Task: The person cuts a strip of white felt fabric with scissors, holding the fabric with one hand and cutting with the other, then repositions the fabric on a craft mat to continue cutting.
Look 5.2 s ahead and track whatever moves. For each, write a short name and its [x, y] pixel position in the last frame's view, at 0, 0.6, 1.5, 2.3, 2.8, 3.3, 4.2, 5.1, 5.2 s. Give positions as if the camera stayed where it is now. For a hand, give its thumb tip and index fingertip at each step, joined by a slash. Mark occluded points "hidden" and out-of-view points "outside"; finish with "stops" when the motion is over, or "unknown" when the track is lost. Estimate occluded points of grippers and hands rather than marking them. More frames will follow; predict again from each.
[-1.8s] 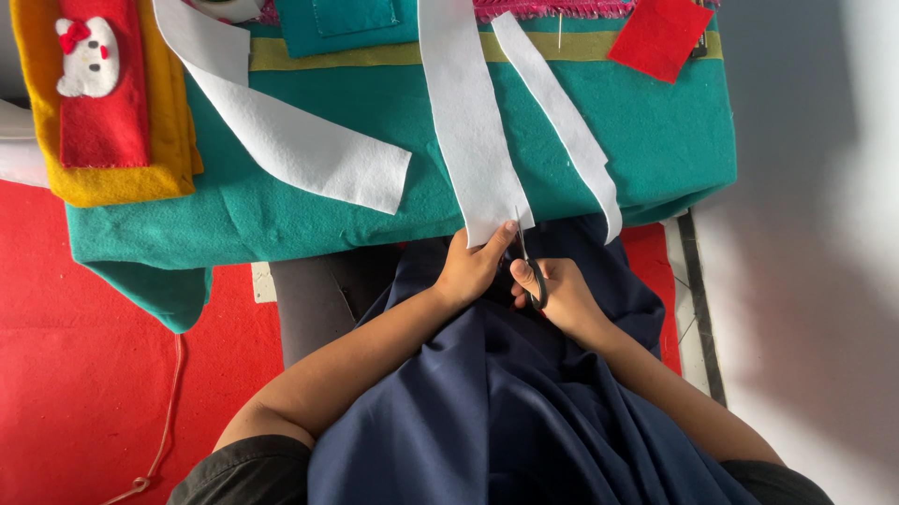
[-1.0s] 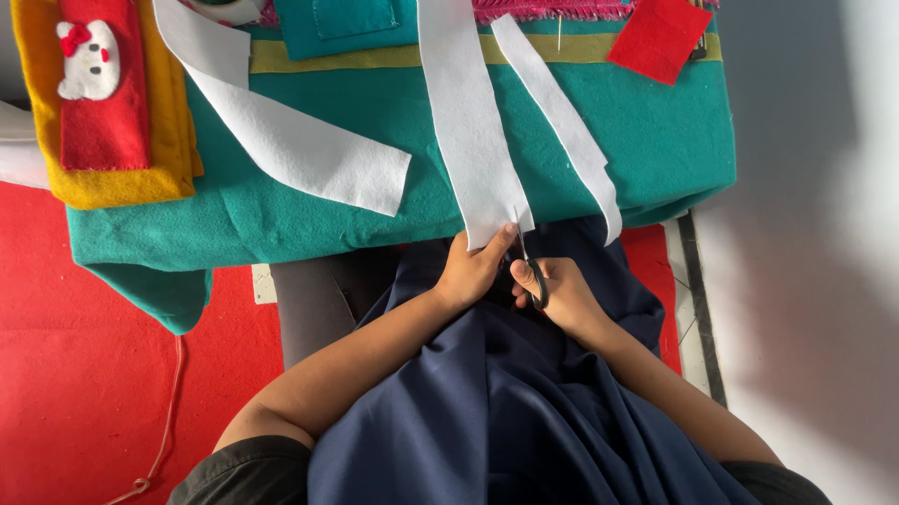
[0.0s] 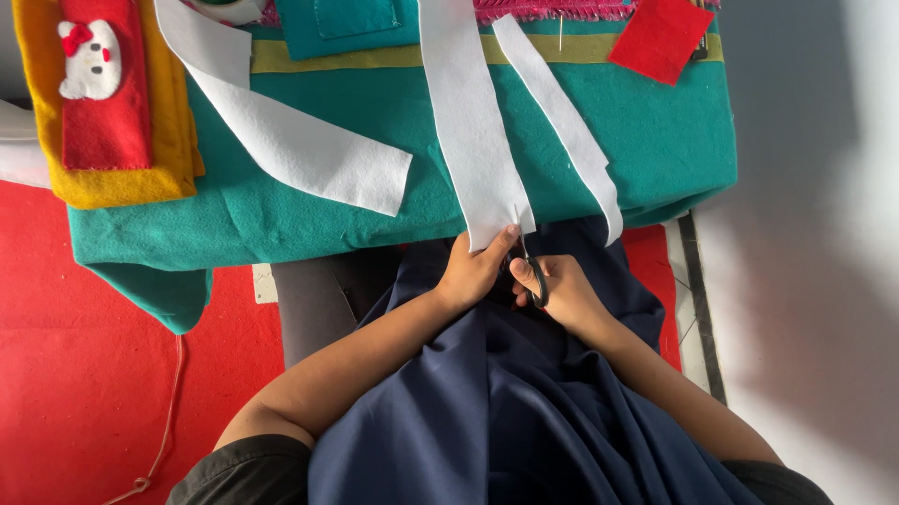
left hand: [521, 226]/[516, 255] [522, 225]/[515, 255] [521, 226]/[516, 254] [520, 226]/[514, 257] [534, 236]/[525, 271] [533, 237]/[527, 271] [527, 233]/[525, 272] [519, 241]/[520, 279] [518, 241]/[521, 279]
right hand: [508, 261]/[519, 295] [507, 256]/[519, 295] [504, 260]/[517, 297] [505, 260]/[515, 295] [511, 241]/[516, 285] [507, 245]/[515, 286] [503, 245]/[517, 287] [499, 239]/[513, 285] [497, 240]/[514, 286]

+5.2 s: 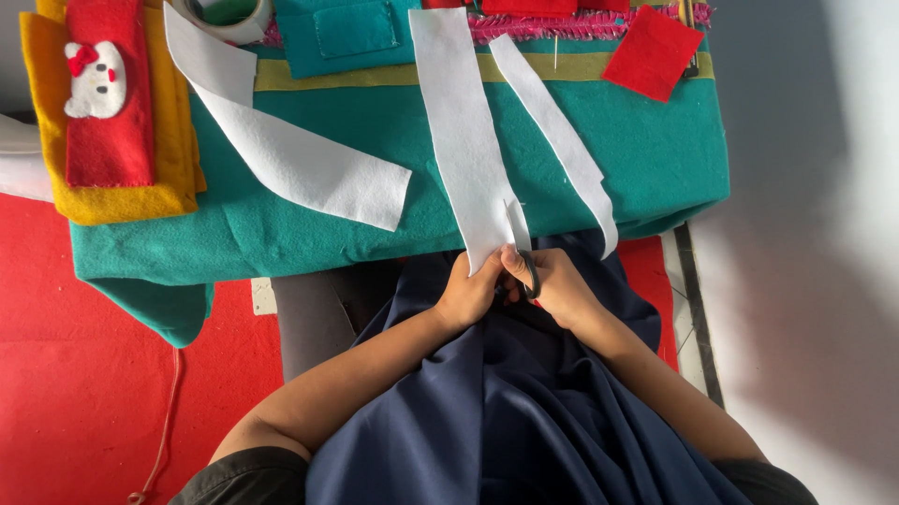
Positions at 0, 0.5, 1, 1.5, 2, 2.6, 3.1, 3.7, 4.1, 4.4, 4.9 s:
wide white felt strip: [465, 137] [464, 137] [465, 138] [468, 142] [468, 150] [465, 152] [465, 152] [464, 152] [467, 154] stops
black-handled scissors: [520, 251] [519, 252] [520, 252] [522, 246] [521, 240] [520, 242] [517, 244] [517, 245] [527, 268] [546, 257] [518, 251]
left hand: [515, 248]/[519, 285] [517, 245]/[522, 281] [518, 244]/[522, 280] [514, 250]/[511, 284] [519, 258]/[506, 299] [517, 260]/[504, 305] [510, 264]/[501, 299] [501, 256]/[499, 274] [456, 235]/[426, 198] [488, 240]/[480, 195] [487, 220]/[481, 164]
right hand: [494, 247]/[511, 292] [494, 249]/[514, 294] [495, 250]/[516, 293] [505, 237]/[515, 286] [502, 236]/[513, 282] [501, 240]/[518, 283] [490, 241]/[519, 281] [492, 244]/[516, 284] [513, 276]/[529, 305] [533, 260]/[540, 297] [516, 242]/[512, 290]

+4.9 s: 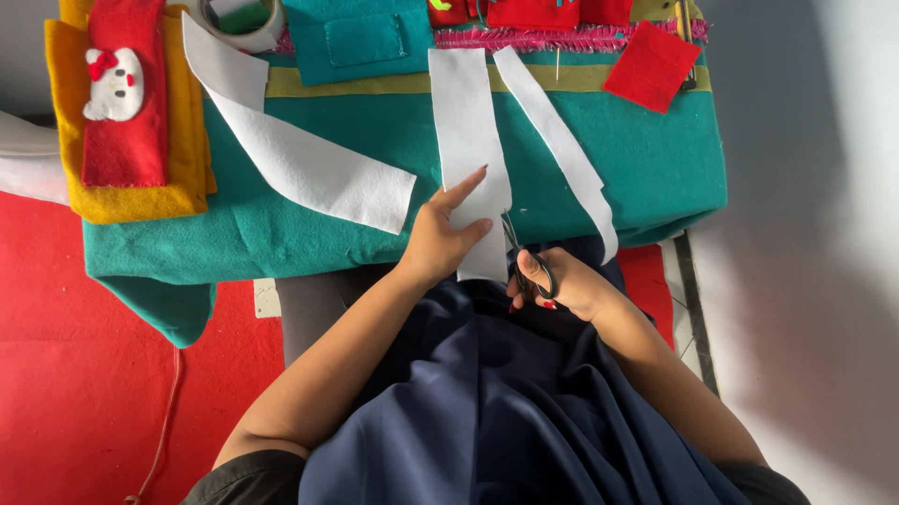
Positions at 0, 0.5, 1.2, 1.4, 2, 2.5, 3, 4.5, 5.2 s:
wide white felt strip: [471, 166] [466, 170] [476, 182] [476, 186] [476, 185] [476, 185] [477, 186] [482, 192] [483, 194]
left hand: [489, 226]/[484, 171] [484, 223]/[457, 158] [493, 229]/[460, 161] [493, 229]/[460, 161] [494, 231]/[461, 159] [492, 229]/[458, 158] [494, 229]/[458, 157] [503, 236]/[467, 160] [505, 236]/[468, 161]
right hand: [517, 248]/[513, 296] [518, 245]/[508, 295] [501, 244]/[528, 281] stops

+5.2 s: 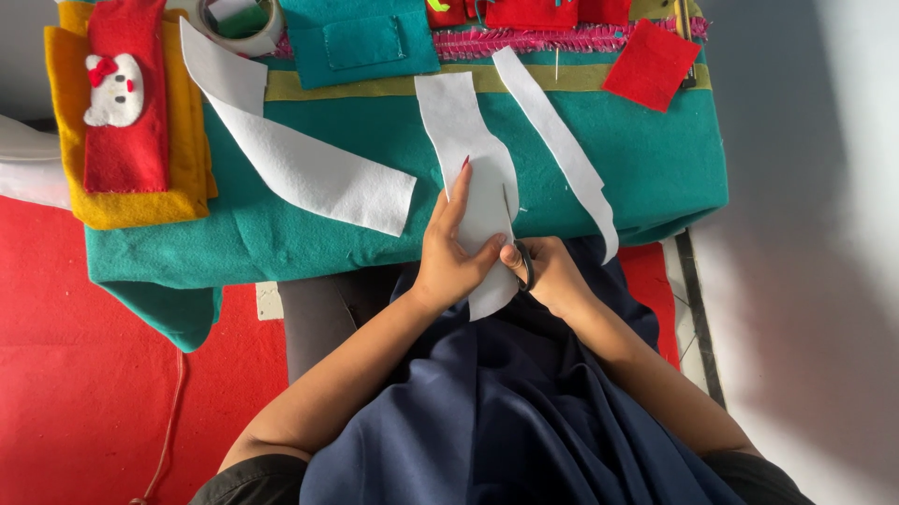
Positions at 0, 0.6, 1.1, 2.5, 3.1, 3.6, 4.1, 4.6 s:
black-handled scissors: [514, 240] [513, 239] [515, 238] [515, 228] [515, 228] [515, 228] [517, 225] [518, 219]
left hand: [505, 235]/[467, 160] [504, 236]/[465, 161] [505, 242]/[468, 164] [512, 248]/[476, 171] [512, 249]/[476, 172] [512, 249]/[475, 171] [513, 256]/[478, 177] [511, 254]/[458, 171]
right hand: [495, 243]/[528, 281] [492, 246]/[525, 280] [497, 241]/[526, 276] [498, 226]/[529, 268] [495, 230]/[529, 268] [496, 228]/[527, 268] [498, 221]/[527, 260] [505, 215]/[531, 254]

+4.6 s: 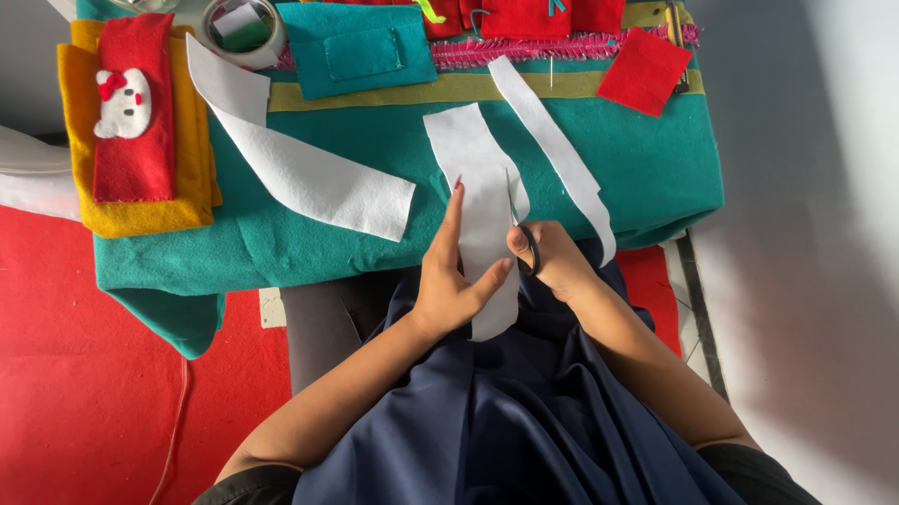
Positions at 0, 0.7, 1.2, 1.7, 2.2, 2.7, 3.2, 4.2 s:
wide white felt strip: [487, 215] [483, 196] [484, 174] [489, 160] [489, 159] [491, 159] stops
left hand: [509, 258]/[457, 178] [475, 179]/[464, 105] [487, 195]/[478, 88] [491, 198]/[479, 80] [490, 195]/[477, 77] [493, 196]/[481, 77] [494, 196]/[480, 77] [495, 216]/[494, 97]
right hand: [504, 221]/[531, 259] [506, 215]/[533, 251] [507, 230]/[525, 249] [515, 243]/[523, 249] [518, 246]/[532, 252] [518, 246]/[533, 255] [517, 246]/[525, 254] [527, 243]/[511, 237]

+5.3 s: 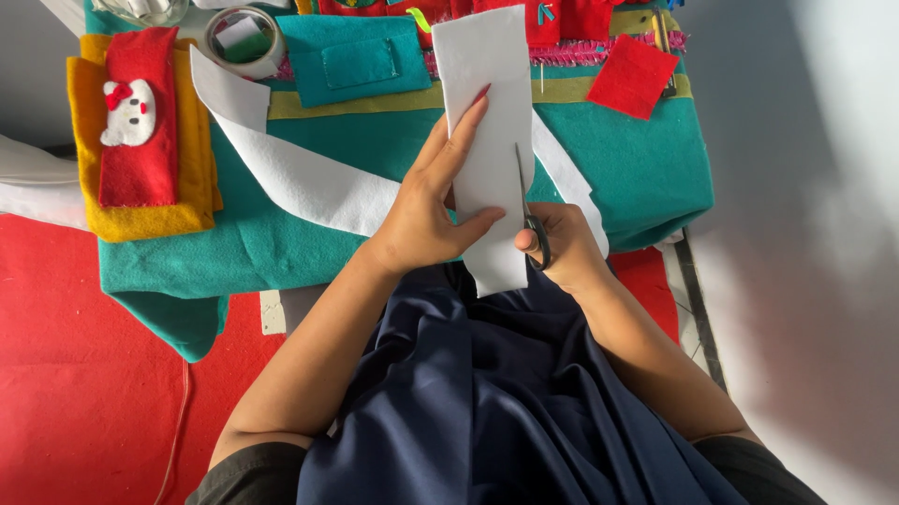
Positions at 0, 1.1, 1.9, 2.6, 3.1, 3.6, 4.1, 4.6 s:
wide white felt strip: [490, 161] [495, 169] [496, 169] [495, 168] [503, 177] [501, 178] stops
black-handled scissors: [528, 213] [530, 207] [530, 201] [531, 206] [536, 190] stops
left hand: [493, 216]/[485, 99] [497, 230]/[494, 113] [499, 230]/[494, 115] [499, 230]/[494, 115] [498, 248]/[504, 135] [498, 248]/[504, 137] [498, 247]/[500, 129] [505, 169]/[507, 84]
right hand: [519, 237]/[507, 234] [524, 234]/[508, 228] [523, 228]/[507, 222] [525, 234]/[507, 223] [534, 220]/[507, 207] [530, 218]/[505, 205] [524, 215]/[508, 205] [522, 218]/[508, 212]

